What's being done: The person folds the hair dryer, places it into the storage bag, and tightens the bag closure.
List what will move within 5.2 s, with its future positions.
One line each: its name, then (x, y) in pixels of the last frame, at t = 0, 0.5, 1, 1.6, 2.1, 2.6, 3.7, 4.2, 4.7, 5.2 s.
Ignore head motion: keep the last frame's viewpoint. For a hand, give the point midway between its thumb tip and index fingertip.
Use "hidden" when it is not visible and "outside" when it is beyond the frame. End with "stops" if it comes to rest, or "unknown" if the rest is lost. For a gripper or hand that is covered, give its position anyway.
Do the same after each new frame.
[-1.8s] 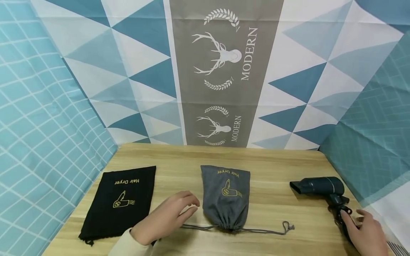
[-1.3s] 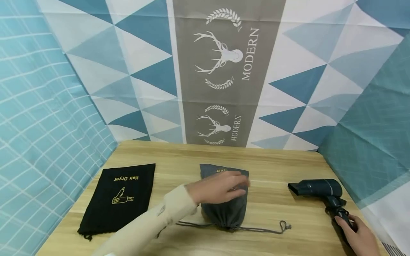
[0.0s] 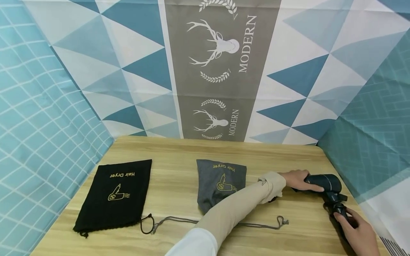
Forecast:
dark teal folding hair dryer: (327, 186) (326, 185) (324, 185) (326, 183) (320, 176) (288, 173) (268, 189) (236, 195) (216, 196) (206, 199)
left hand: (314, 184) (313, 186) (312, 188) (314, 185) (308, 176) (278, 174) (255, 190) (231, 192) (209, 192) (197, 194)
right hand: (344, 213) (342, 217) (344, 218) (346, 215) (332, 209) (306, 212) (292, 232) (265, 228) (247, 220) (236, 217)

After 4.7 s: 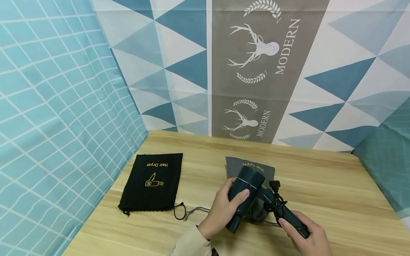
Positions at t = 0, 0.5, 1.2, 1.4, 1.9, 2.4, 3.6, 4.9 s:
dark teal folding hair dryer: (250, 191) (242, 193) (240, 195) (241, 195) (235, 202) (234, 202) (229, 203) (236, 198)
left hand: (244, 186) (233, 187) (232, 188) (231, 189) (228, 189) (228, 190) (219, 187) unknown
right hand: (280, 217) (269, 212) (263, 210) (262, 211) (258, 217) (255, 219) (242, 213) (251, 208)

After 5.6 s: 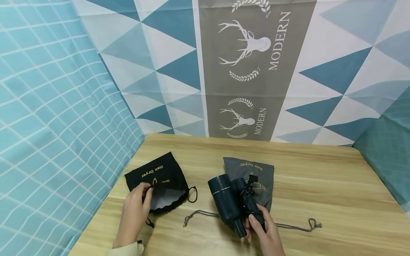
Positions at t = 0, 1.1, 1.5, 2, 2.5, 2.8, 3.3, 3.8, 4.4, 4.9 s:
dark teal folding hair dryer: (233, 201) (237, 199) (238, 199) (241, 196) (244, 198) (224, 222) (225, 221) (222, 224) (229, 210) (228, 217)
black drawstring storage bag: (159, 183) (191, 171) (198, 170) (199, 184) (203, 192) (207, 188) (209, 185) (209, 188) (208, 181) (208, 181)
left hand: (147, 190) (177, 152) (179, 151) (196, 172) (200, 184) (204, 182) (207, 187) (211, 184) (202, 187) (213, 183)
right hand: (249, 211) (252, 211) (254, 210) (259, 208) (262, 209) (246, 223) (245, 221) (243, 221) (249, 215) (242, 216)

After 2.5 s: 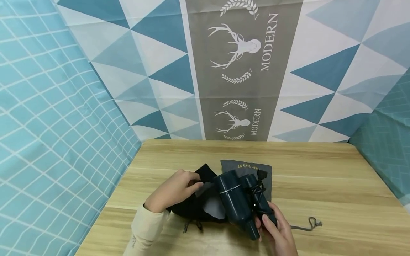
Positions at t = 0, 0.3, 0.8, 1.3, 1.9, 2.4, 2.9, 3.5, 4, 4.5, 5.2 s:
dark teal folding hair dryer: (240, 200) (221, 226) (223, 224) (220, 228) (227, 213) (226, 220) (227, 211) (231, 205) (229, 212) (232, 212) (224, 222)
black drawstring storage bag: (199, 196) (203, 192) (204, 189) (204, 192) (203, 185) (203, 185) (203, 185) (203, 187) (204, 182) (202, 182) (200, 189)
left hand: (197, 188) (200, 186) (203, 191) (207, 187) (198, 191) (209, 186) (198, 184) (194, 187) (204, 187) (210, 201) (217, 196)
right hand: (259, 210) (244, 226) (243, 223) (241, 224) (247, 217) (240, 218) (246, 216) (248, 214) (244, 216) (245, 213) (233, 218)

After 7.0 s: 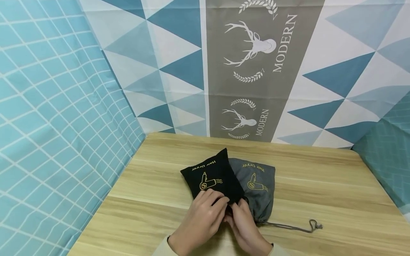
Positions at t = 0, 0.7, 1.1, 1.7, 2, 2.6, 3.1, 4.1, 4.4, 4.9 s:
black drawstring storage bag: (212, 184) (207, 183) (198, 191) (199, 193) (201, 192) (203, 192) (204, 192) (203, 197) (204, 198) (207, 196)
left hand: (226, 205) (213, 195) (212, 190) (214, 195) (218, 202) (225, 211) (221, 215) (194, 215) (184, 232) (185, 208)
right hand: (224, 198) (216, 196) (209, 203) (213, 217) (213, 211) (212, 214) (221, 221) (228, 220) (224, 225) (221, 221)

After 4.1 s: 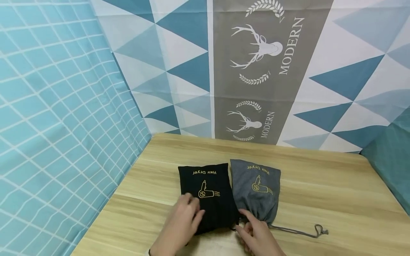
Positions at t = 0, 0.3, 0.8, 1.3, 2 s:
left hand: (198, 214) (187, 231) (189, 208) (188, 207) (166, 190)
right hand: (232, 220) (227, 226) (225, 222) (226, 232) (248, 223)

